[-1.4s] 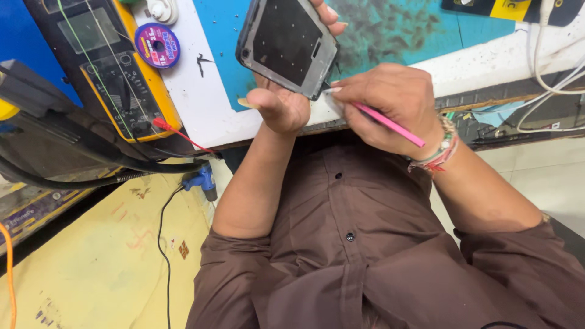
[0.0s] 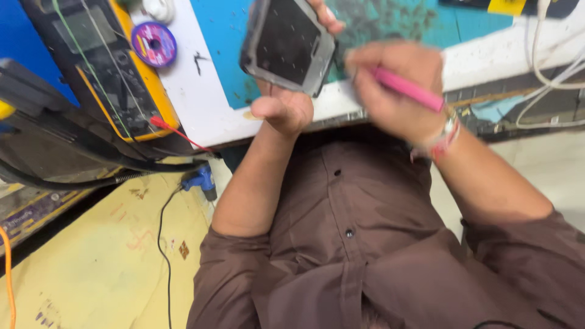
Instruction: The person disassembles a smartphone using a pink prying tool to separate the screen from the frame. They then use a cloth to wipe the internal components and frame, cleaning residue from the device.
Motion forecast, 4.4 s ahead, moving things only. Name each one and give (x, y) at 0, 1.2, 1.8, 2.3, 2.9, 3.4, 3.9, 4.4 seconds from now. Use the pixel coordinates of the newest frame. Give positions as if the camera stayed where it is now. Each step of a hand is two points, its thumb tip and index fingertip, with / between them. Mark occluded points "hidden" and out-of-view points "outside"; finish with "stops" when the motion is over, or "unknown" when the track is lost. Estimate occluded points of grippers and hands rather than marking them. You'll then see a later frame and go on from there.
pink utility knife: (402, 87) (396, 78) (394, 86) (404, 51) (392, 106) (408, 53) (401, 65) (396, 87)
left hand: (256, 121)/(289, 5) (278, 133)/(291, 2) (263, 127)/(280, 3) (259, 119)/(281, 5) (257, 112)/outside (262, 124)/outside (265, 126)/outside (273, 132)/(270, 4)
right hand: (354, 61)/(351, 59) (345, 82)/(345, 76) (345, 82)/(344, 78) (353, 44)/(353, 35) (343, 104)/(340, 97) (351, 47)/(354, 36) (350, 58)/(350, 50) (353, 74)/(349, 68)

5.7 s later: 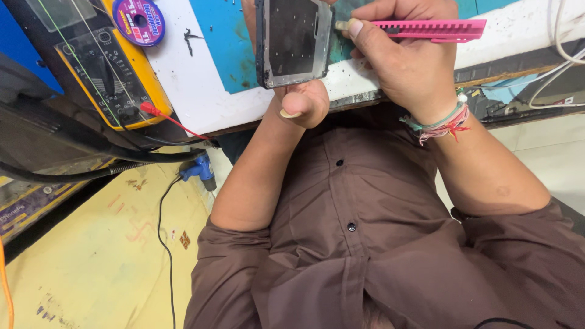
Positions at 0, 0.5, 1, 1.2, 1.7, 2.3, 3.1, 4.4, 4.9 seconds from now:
smartphone frame: (294, 37) (298, 40) (299, 31) (297, 31) (282, 19) (284, 16) (291, 22) (291, 22) (300, 21)
pink utility knife: (420, 29) (406, 56) (397, 65) (401, 60) (401, 65) (406, 57) (395, 85) (420, 26) (413, 40)
left hand: (291, 105)/(296, 35) (296, 118)/outside (288, 121)/outside (286, 117)/outside (259, 99)/outside (262, 95)/outside (261, 101)/outside (270, 111)/outside (281, 114)/outside
right hand: (357, 21)/(354, 26) (346, 54)/(345, 56) (340, 60)/(342, 57) (345, 49)/(345, 40) (352, 61)/(348, 52) (360, 47)/(351, 43) (357, 88)/(349, 81) (357, 22)/(358, 19) (352, 43)/(353, 42)

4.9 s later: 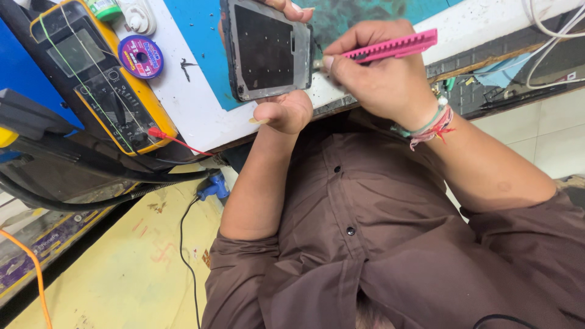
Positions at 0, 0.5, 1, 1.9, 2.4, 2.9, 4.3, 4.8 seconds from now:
smartphone frame: (268, 49) (268, 51) (264, 47) (264, 49) (265, 50) (261, 48) (298, 62) (301, 67)
pink utility knife: (384, 50) (383, 57) (385, 50) (383, 65) (373, 92) (378, 52) (433, 48) (406, 31)
left hand: (260, 133)/(251, 4) (258, 130)/(252, 1) (258, 128)/(256, 3) (253, 121)/(271, 32) (251, 116)/(267, 48) (248, 127)/(256, 4) (336, 101)/(274, 63) (319, 100)/(284, 83)
right hand: (327, 60)/(329, 58) (324, 55)/(329, 53) (327, 47)/(329, 42) (328, 63)/(331, 59) (324, 92)/(322, 85) (331, 47)/(327, 39) (375, 37)/(379, 27) (350, 32)/(348, 23)

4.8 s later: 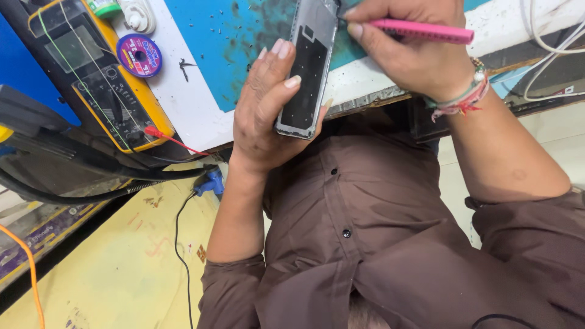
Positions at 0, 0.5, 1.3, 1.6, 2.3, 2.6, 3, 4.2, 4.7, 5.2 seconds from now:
smartphone frame: (308, 66) (316, 61) (311, 62) (310, 63) (302, 73) (317, 79) (310, 76) (310, 79) (315, 84) (324, 72)
pink utility knife: (416, 30) (423, 36) (405, 71) (386, 130) (403, 29) (389, 30) (385, 33) (369, 47) (379, 44) (375, 37)
left hand: (325, 100)/(292, 82) (328, 103)/(300, 86) (328, 99)/(298, 79) (328, 101)/(296, 81) (339, 115)/(279, 117) (346, 126)/(292, 125) (349, 126)/(284, 116) (346, 119)/(285, 106) (348, 123)/(287, 110) (348, 108)/(296, 91)
right hand: (359, 30)/(357, 21) (364, 34)/(362, 28) (351, 59)/(350, 49) (339, 105)/(335, 101) (369, 62)/(354, 55) (353, 73)/(345, 79) (357, 66)/(344, 77) (358, 57)/(339, 81) (358, 60)/(342, 82) (351, 61)/(340, 72)

